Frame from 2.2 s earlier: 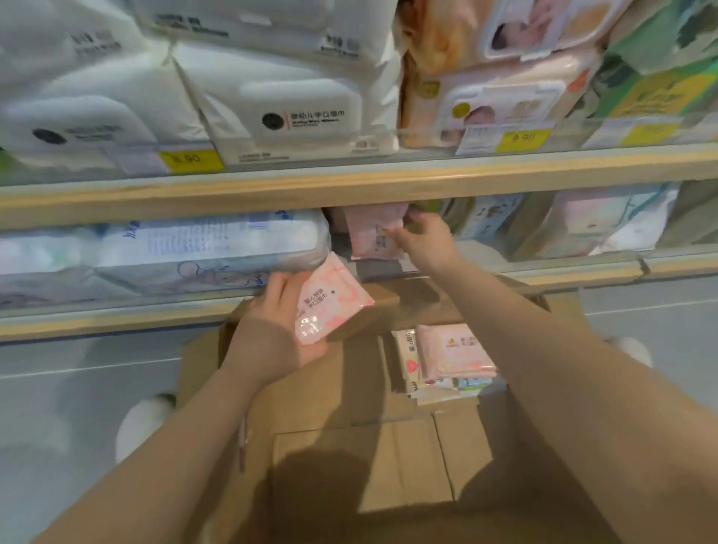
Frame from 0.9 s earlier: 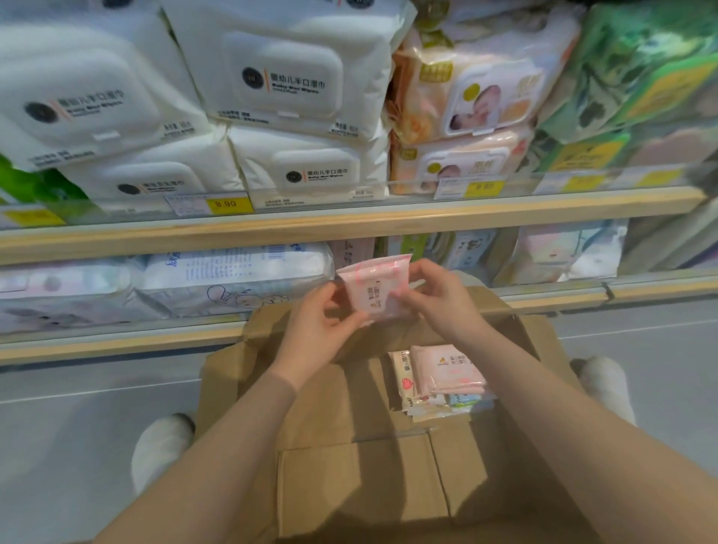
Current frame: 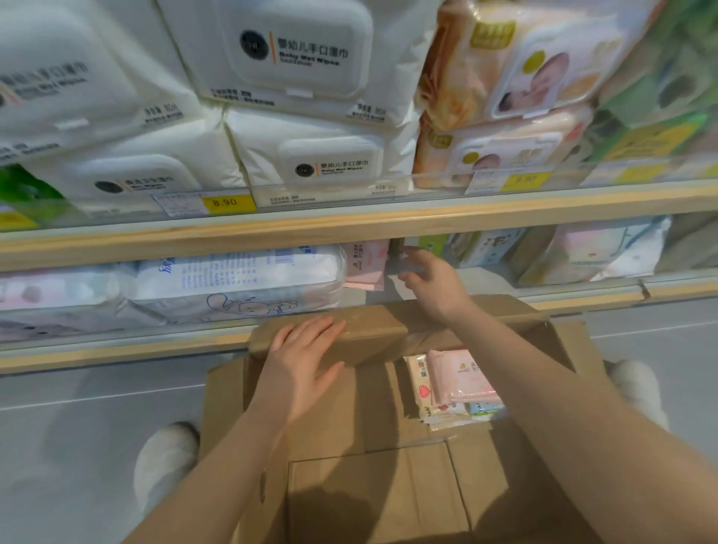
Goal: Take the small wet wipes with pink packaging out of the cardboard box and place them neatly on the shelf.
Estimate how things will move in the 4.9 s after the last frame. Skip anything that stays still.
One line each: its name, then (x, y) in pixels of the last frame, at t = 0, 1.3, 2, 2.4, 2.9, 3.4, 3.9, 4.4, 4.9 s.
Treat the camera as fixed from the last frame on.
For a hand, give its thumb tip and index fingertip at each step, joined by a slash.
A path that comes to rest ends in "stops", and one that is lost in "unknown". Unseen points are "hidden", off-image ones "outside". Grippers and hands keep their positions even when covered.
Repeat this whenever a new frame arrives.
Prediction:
small pink wipes pack: (460, 376) (490, 380) (373, 393) (383, 388) (366, 346) (338, 343) (338, 342) (338, 342) (409, 334)
small pink wipes pack: hidden (539, 386) (483, 373) (459, 382) (495, 310) (376, 267) (372, 271) (366, 268) (376, 282)
open cardboard box: (398, 443) (426, 426) (410, 449) stops
left hand: (341, 363)/(341, 327) (483, 413)/(475, 357) (364, 436)/(354, 375) (371, 430)/(361, 368) (356, 392)/(345, 330) (327, 381)/(314, 325) (326, 384)/(312, 326) (324, 381)/(312, 327) (414, 381)/(385, 309)
right hand: (402, 270)/(403, 247) (574, 377)/(570, 354) (476, 400)/(461, 352) (477, 378)/(471, 359) (499, 309)/(508, 304) (391, 264)/(393, 264) (396, 268)/(399, 269) (382, 268)/(388, 261) (413, 356)/(421, 359)

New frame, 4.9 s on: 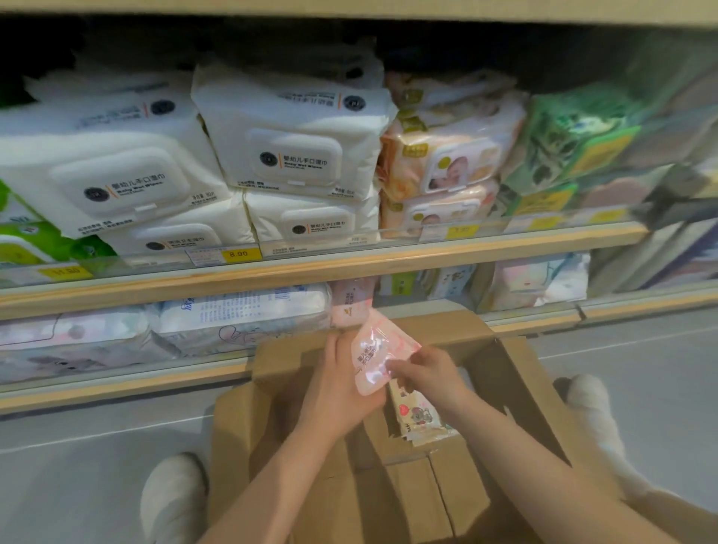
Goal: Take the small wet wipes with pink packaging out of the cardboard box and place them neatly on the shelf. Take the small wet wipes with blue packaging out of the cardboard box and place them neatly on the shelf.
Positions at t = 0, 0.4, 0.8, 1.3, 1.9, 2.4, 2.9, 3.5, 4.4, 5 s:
small pink wipes pack: (381, 350) (376, 292) (354, 306) stops
small beige elephant wipes pack: (415, 409) (415, 409) (415, 409) (415, 409) (421, 400) (413, 403) (367, 421) (345, 434) (386, 377) (366, 356)
small beige elephant wipes pack: hidden hidden hidden hidden hidden hidden (431, 400) (412, 400) (470, 302) (433, 307)
open cardboard box: (398, 454) (384, 458) (387, 457) (379, 460) (381, 447) (393, 442) (395, 462) stops
left hand: (387, 387)/(361, 331) (332, 378)/(319, 340) (331, 390)/(318, 354) (328, 390)/(313, 353) (423, 413)/(415, 386) (422, 414)/(394, 390) (367, 426)/(345, 389) (340, 435)/(325, 397) (381, 383)/(363, 327) (356, 349)/(355, 344)
right hand: (385, 366)/(391, 368) (398, 295)/(392, 286) (370, 303)/(371, 308) (421, 318)/(422, 301) (524, 399)/(521, 365) (527, 399)/(522, 364) (467, 396)/(469, 370) (419, 409)/(424, 400) (483, 301)/(478, 296) (445, 308)/(440, 300)

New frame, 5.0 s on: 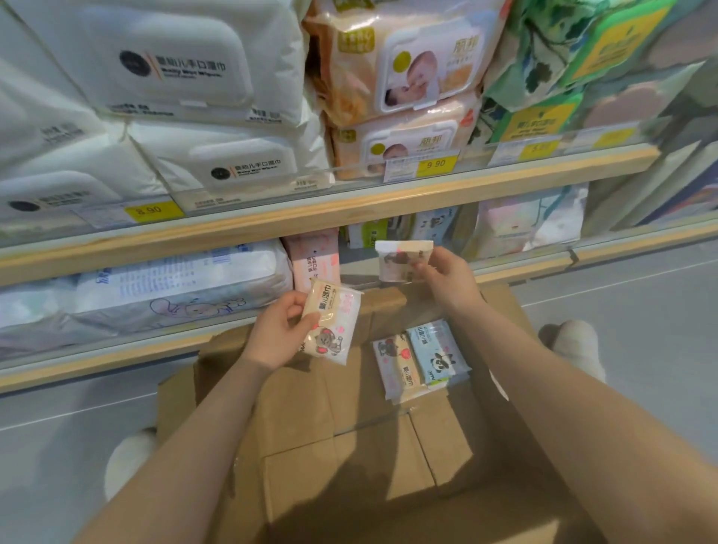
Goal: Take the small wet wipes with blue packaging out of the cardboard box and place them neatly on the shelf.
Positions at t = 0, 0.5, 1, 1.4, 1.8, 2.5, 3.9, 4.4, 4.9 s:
small beige elephant wipes pack: (330, 321) (332, 320) (331, 316) (367, 256) (371, 244) stops
small beige elephant wipes pack: (404, 261) (371, 240) (367, 239) hidden hidden hidden hidden hidden hidden
small blue panda wipes pack: (436, 350) (436, 350) (436, 350) (436, 350) (436, 350) (436, 350) (365, 390) (350, 391) (368, 368)
small green wipes pack: hidden hidden hidden hidden hidden hidden (446, 349) (430, 346) (443, 323)
left hand: (318, 314)/(316, 309) (318, 317)/(312, 309) (320, 309)/(314, 302) (329, 331)/(326, 313) (321, 331)/(326, 314) (326, 328)/(326, 313) (364, 404)/(349, 367) (348, 402)/(338, 368) (364, 385)/(355, 346)
right hand: (419, 261)/(414, 252) (390, 245)/(388, 244) (347, 317)/(346, 314) (392, 252)/(392, 255) (401, 244)/(390, 246) (514, 336)/(514, 319) (470, 356)/(466, 332) (440, 367)/(454, 336) (446, 334)/(450, 328)

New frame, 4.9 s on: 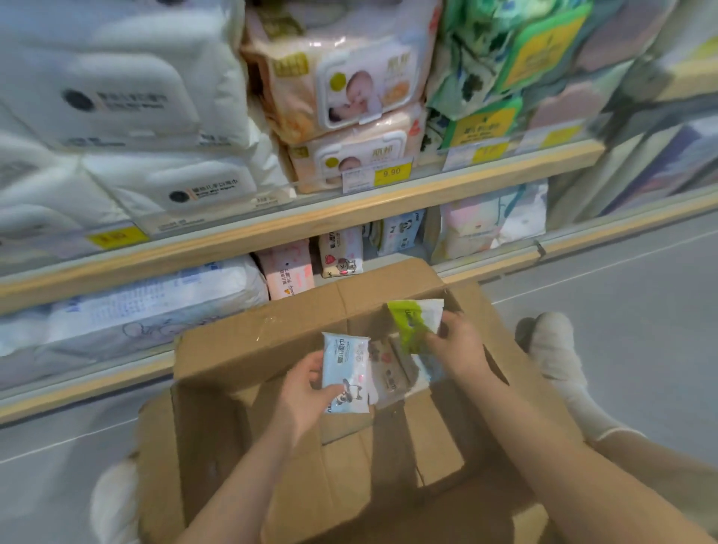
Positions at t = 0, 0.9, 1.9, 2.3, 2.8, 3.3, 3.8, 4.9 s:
small beige elephant wipes pack: (387, 368) (387, 368) (387, 368) (387, 368) (387, 368) (387, 368) (381, 368) (297, 420)
small blue panda wipes pack: (346, 372) (317, 314) (347, 257) stops
small green wipes pack: (415, 323) (342, 257) (331, 240) hidden hidden hidden hidden hidden
open cardboard box: (353, 432) (353, 432) (340, 419) (336, 417) (344, 424) (351, 410) (376, 401) (348, 418)
left hand: (342, 389)/(331, 352) (311, 334)/(304, 316) (314, 335)/(312, 311) (314, 338)/(311, 316) (317, 339)/(310, 318) (386, 368)/(384, 348) (381, 373)/(374, 348) (286, 424)/(286, 399)
right hand: (420, 333)/(423, 328) (355, 253)/(365, 254) (365, 252)/(372, 258) (364, 257)/(366, 252) (475, 335)/(475, 309) (475, 340)/(473, 311) (477, 342)/(475, 313) (386, 391)/(379, 374)

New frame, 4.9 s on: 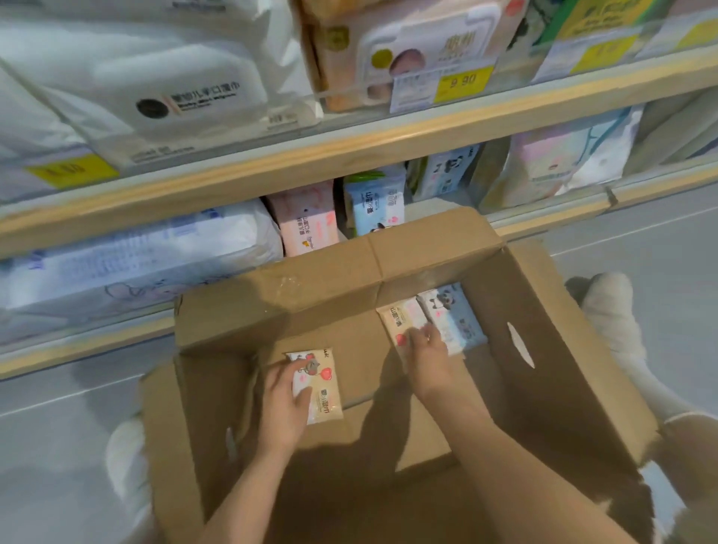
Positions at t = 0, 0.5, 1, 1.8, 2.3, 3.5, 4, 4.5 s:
small beige elephant wipes pack: (316, 385) (324, 384) (373, 274) (358, 257) (365, 261) (455, 186) stops
small beige elephant wipes pack: (404, 323) (393, 347) (489, 250) (448, 183) (458, 180) hidden hidden hidden
open cardboard box: (381, 398) (381, 398) (381, 398) (381, 398) (381, 398) (386, 386) (406, 408) (428, 376)
left hand: (305, 390)/(304, 363) (316, 387)/(316, 359) (358, 280)/(361, 251) (348, 257)/(340, 233) (352, 264)/(337, 235) (379, 296)/(372, 285) (385, 300)/(372, 285) (455, 346)/(438, 324)
right hand: (414, 357)/(406, 338) (411, 357)/(412, 345) (495, 264)/(500, 244) (467, 191)/(471, 192) (384, 260)/(384, 260) (477, 195)/(471, 201) (560, 319)/(557, 292) (551, 322)/(552, 298)

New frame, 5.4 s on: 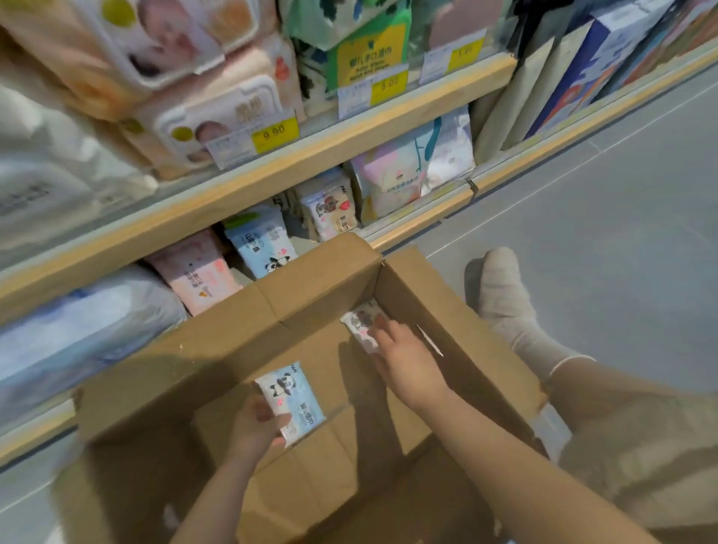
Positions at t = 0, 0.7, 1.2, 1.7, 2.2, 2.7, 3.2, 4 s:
small beige elephant wipes pack: (363, 325) (349, 358) (350, 299) (344, 203) (326, 215) (322, 213) hidden hidden
small blue panda wipes pack: (291, 402) (284, 410) (284, 332) (270, 300) (271, 301) (276, 300) (333, 217) (333, 214)
open cardboard box: (303, 421) (303, 421) (303, 421) (303, 421) (303, 421) (303, 421) (298, 406) (324, 395)
left hand: (287, 424)/(274, 413) (278, 430)/(266, 418) (274, 357)/(262, 344) (258, 314)/(249, 298) (264, 312)/(248, 301) (265, 315)/(255, 298) (285, 320)/(283, 305) (325, 229)/(301, 214)
right hand: (376, 357)/(369, 332) (369, 360)/(375, 348) (370, 299)/(363, 292) (367, 206)/(358, 191) (353, 212)/(350, 213) (286, 290)/(295, 288) (355, 210)/(354, 203) (342, 211)/(346, 206)

